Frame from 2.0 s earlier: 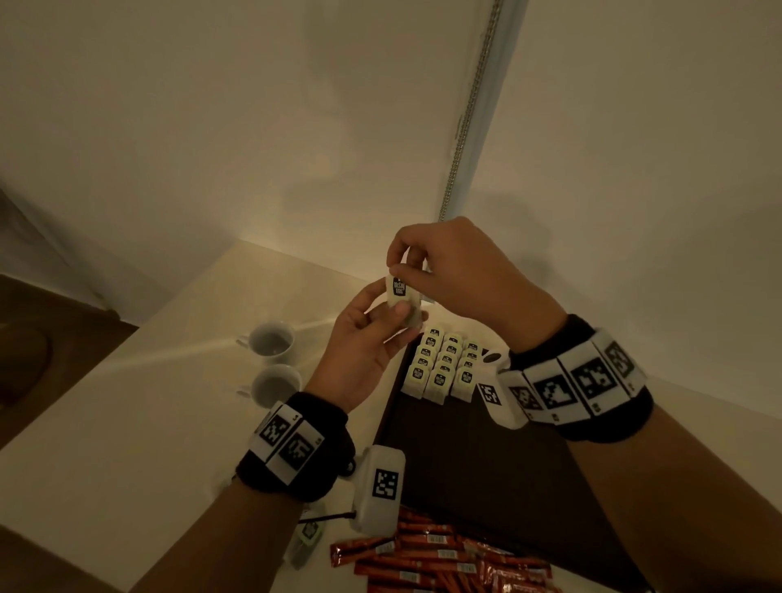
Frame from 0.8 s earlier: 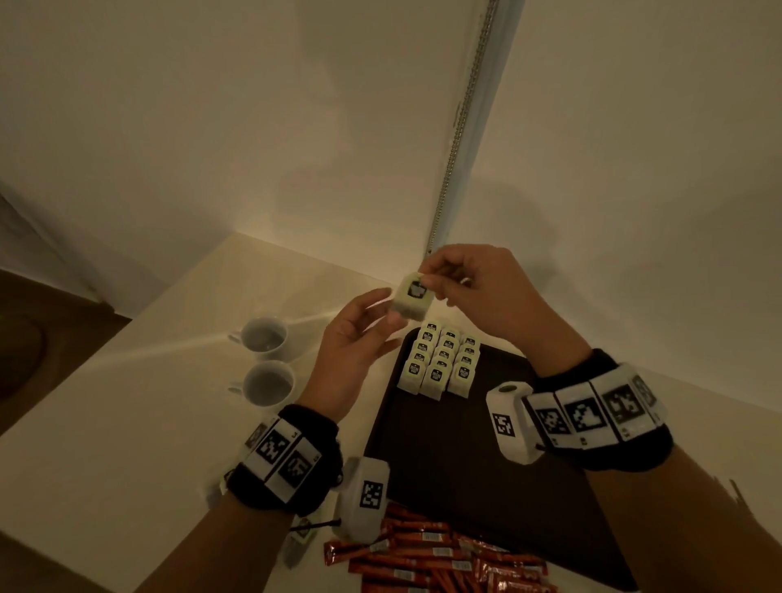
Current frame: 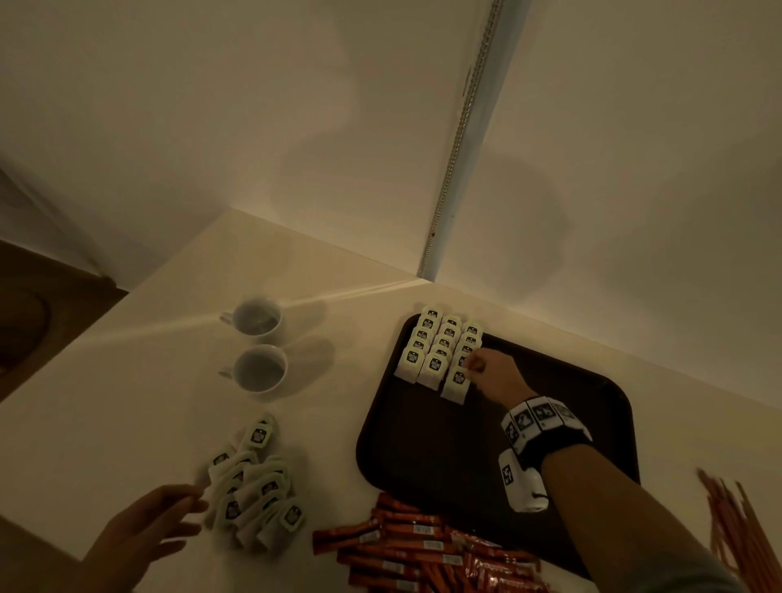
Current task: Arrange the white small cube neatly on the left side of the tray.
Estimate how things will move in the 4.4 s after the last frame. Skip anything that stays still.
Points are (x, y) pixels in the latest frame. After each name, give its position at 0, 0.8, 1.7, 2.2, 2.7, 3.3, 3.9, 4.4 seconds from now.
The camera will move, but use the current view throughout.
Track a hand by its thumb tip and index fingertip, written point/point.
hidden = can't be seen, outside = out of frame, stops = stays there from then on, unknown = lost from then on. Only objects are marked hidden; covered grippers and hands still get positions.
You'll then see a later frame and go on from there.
white tea bag with dark label: hidden hidden (300, 424) (338, 329) (352, 317) (365, 309) (371, 299) (378, 304)
white tea bag with dark label: hidden hidden hidden (297, 347) (320, 339) (320, 327) (331, 323) (333, 328)
left hand: (185, 502)/(199, 502) (276, 516)/(264, 485) (310, 429)/(326, 410) (330, 325)/(333, 321) (364, 336)/(372, 310) (366, 327)/(371, 302) (372, 313)/(376, 299) (368, 310)/(373, 305)
right hand: (467, 374)/(465, 369) (362, 463)/(357, 456) (314, 408)/(315, 401) (341, 313)/(360, 302) (335, 280)/(345, 263) (358, 277)/(364, 277) (365, 269)/(372, 260) (366, 274)/(381, 275)

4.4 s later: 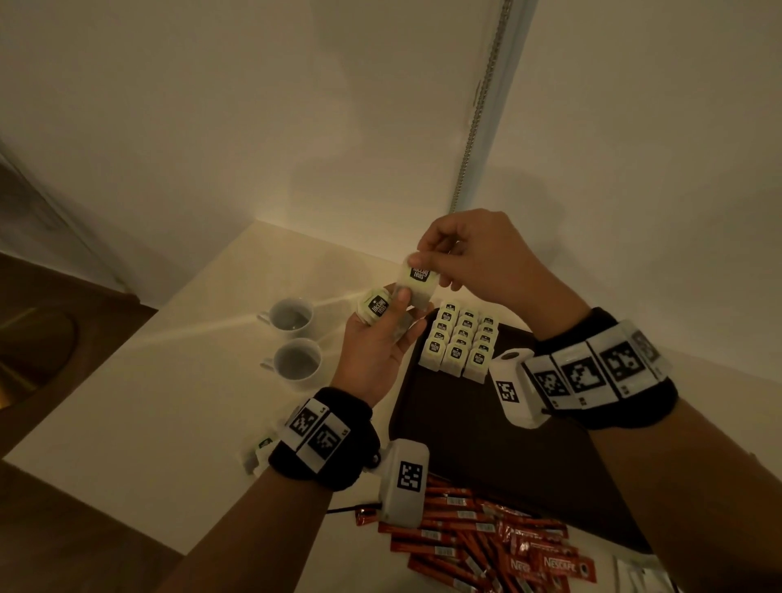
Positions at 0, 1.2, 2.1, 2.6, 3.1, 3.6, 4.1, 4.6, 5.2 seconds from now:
white tea bag with dark label: (418, 281) (429, 363) stops
white tea bag with dark label: (376, 307) (352, 312) (409, 264) (406, 268) (408, 276) (429, 266) (455, 385) (453, 370) (452, 367)
white tea bag with dark label: hidden hidden (371, 295) (378, 301) (371, 297) (370, 299) (349, 324) (359, 326) (397, 306)
left hand: (406, 289)/(410, 286) (312, 287)/(365, 291) (404, 284)/(406, 274) (407, 290)/(412, 275) (412, 288)/(409, 270) (398, 283)/(404, 277) (335, 289)/(372, 294) (339, 289)/(385, 299) (374, 254)/(421, 269)
right hand: (405, 257)/(417, 257) (439, 350)/(438, 348) (410, 238)/(408, 238) (400, 235)/(390, 222) (410, 248)/(404, 255) (441, 242)/(433, 241) (460, 369)/(459, 371) (463, 357)/(461, 357) (399, 286)/(397, 281)

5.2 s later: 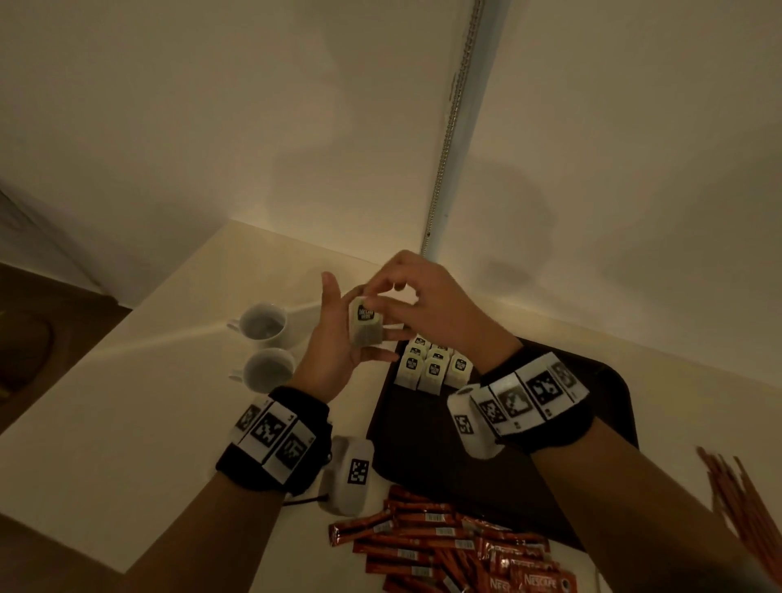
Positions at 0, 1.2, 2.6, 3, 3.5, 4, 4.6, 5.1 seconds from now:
white tea bag with dark label: (365, 320) (385, 295) (458, 396) (458, 387) stops
left hand: (336, 266)/(393, 278) (386, 296)/(394, 287) (289, 453)/(301, 445) (210, 525)/(221, 524) (248, 500)/(247, 478) (282, 488)/(283, 454) (273, 452)/(263, 448) (287, 453)/(286, 447)
right hand: (366, 299)/(365, 294) (375, 252)/(412, 289) (466, 383)/(461, 375) (468, 374)/(466, 371) (429, 385)/(427, 379) (418, 500)/(410, 501) (419, 512)/(411, 512) (409, 510)/(401, 510)

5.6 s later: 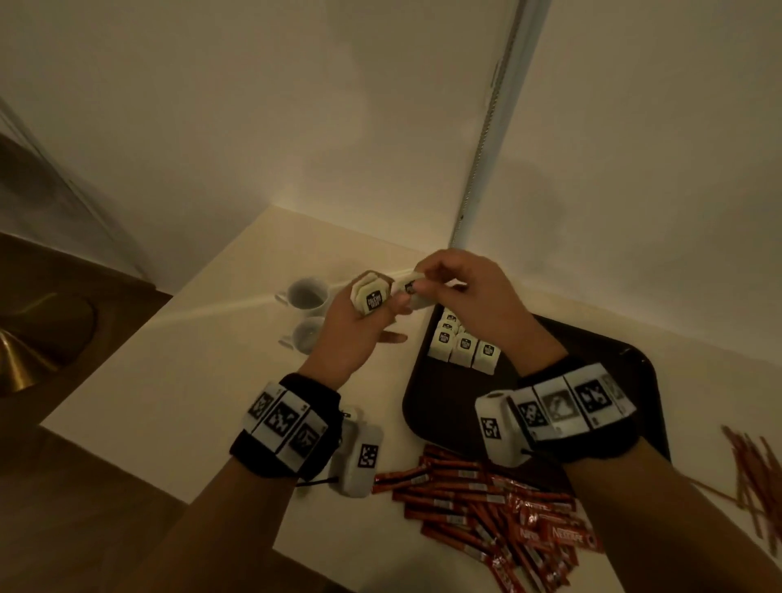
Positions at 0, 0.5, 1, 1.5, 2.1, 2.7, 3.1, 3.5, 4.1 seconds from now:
white tea bag with dark label: (412, 291) (428, 254) (436, 248) (447, 256) (453, 307) (440, 356) (442, 348) stops
white tea bag with dark label: (373, 298) (382, 269) (409, 275) (411, 276) (381, 299) (372, 291) (394, 298) (435, 248) (449, 244)
white tea bag with dark label: hidden hidden hidden hidden hidden (355, 308) (377, 310) (402, 280) (414, 281)
left hand: (403, 292)/(399, 291) (419, 277)/(416, 255) (438, 271)/(445, 258) (442, 273)/(448, 258) (376, 270)/(394, 280) (327, 266)/(389, 278) (354, 266)/(411, 287) (414, 253)/(431, 253) (434, 256)/(452, 258)
right hand: (416, 283)/(415, 276) (440, 242)/(434, 235) (425, 229)/(424, 215) (449, 232)/(436, 230) (461, 295)/(456, 291) (449, 344)/(449, 342) (422, 288)/(425, 277) (440, 237)/(432, 230) (445, 218)/(433, 203)

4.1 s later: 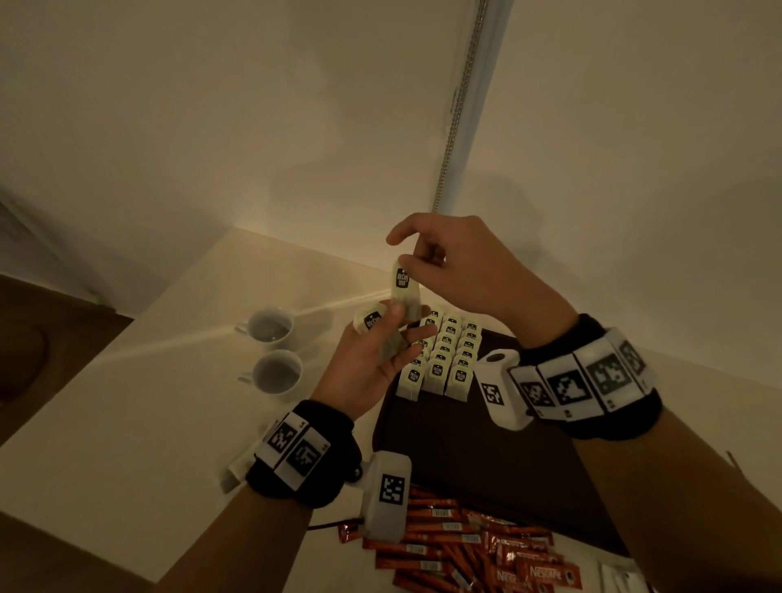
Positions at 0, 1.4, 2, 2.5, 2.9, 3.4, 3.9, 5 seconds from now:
white tea bag with dark label: (404, 289) (434, 404) (431, 386) stops
white tea bag with dark label: (373, 323) (348, 334) (344, 337) (381, 291) (404, 277) (403, 294) (421, 289) (458, 405)
left hand: (392, 297)/(413, 296) (324, 294)/(376, 311) (313, 298)/(371, 314) (400, 284)/(397, 269) (427, 296)/(428, 277) (423, 310)/(428, 296) (416, 312)/(423, 296) (268, 491)/(279, 486)
right hand: (403, 256)/(390, 240) (441, 387)/(437, 386) (436, 367)/(442, 368) (384, 279)/(386, 277) (392, 258)/(395, 254) (398, 273)/(405, 271) (422, 266)/(415, 259) (465, 391)/(465, 389)

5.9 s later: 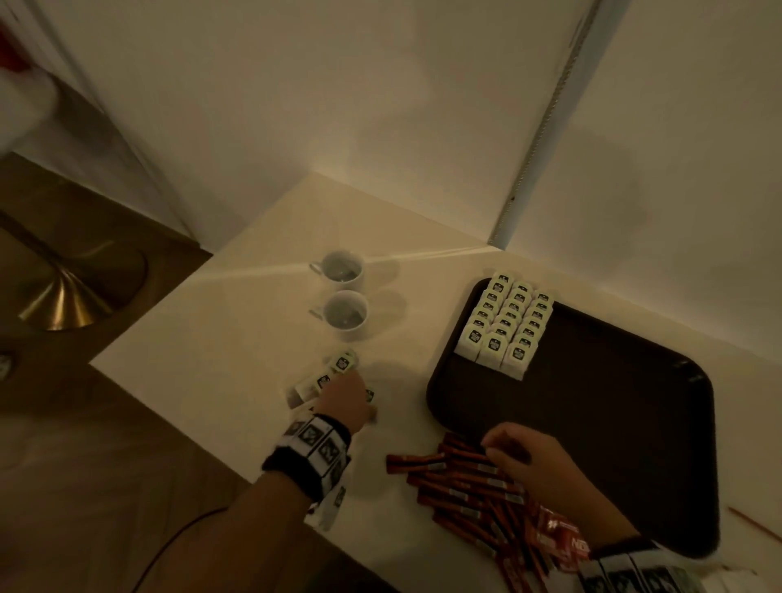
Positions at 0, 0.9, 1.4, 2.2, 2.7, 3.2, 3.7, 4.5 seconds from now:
white tea bag with dark label: hidden hidden (405, 305) (491, 242) (509, 232) (511, 227) (510, 227) (467, 365)
white tea bag with dark label: hidden hidden (368, 300) (446, 264) (441, 248) (448, 240) (456, 260) (397, 288)
left hand: (369, 399)/(356, 380) (314, 380)/(310, 371) (401, 309)/(398, 296) (477, 246)/(489, 243) (483, 240)/(486, 237) (485, 232)/(490, 232) (507, 253)/(507, 239) (380, 248)/(424, 267)
right hand: (488, 453)/(480, 447) (502, 468)/(493, 465) (462, 343)/(454, 329) (480, 191)/(507, 237) (514, 201)/(514, 188) (537, 180)/(530, 197) (522, 197)/(509, 191) (474, 351)/(474, 348)

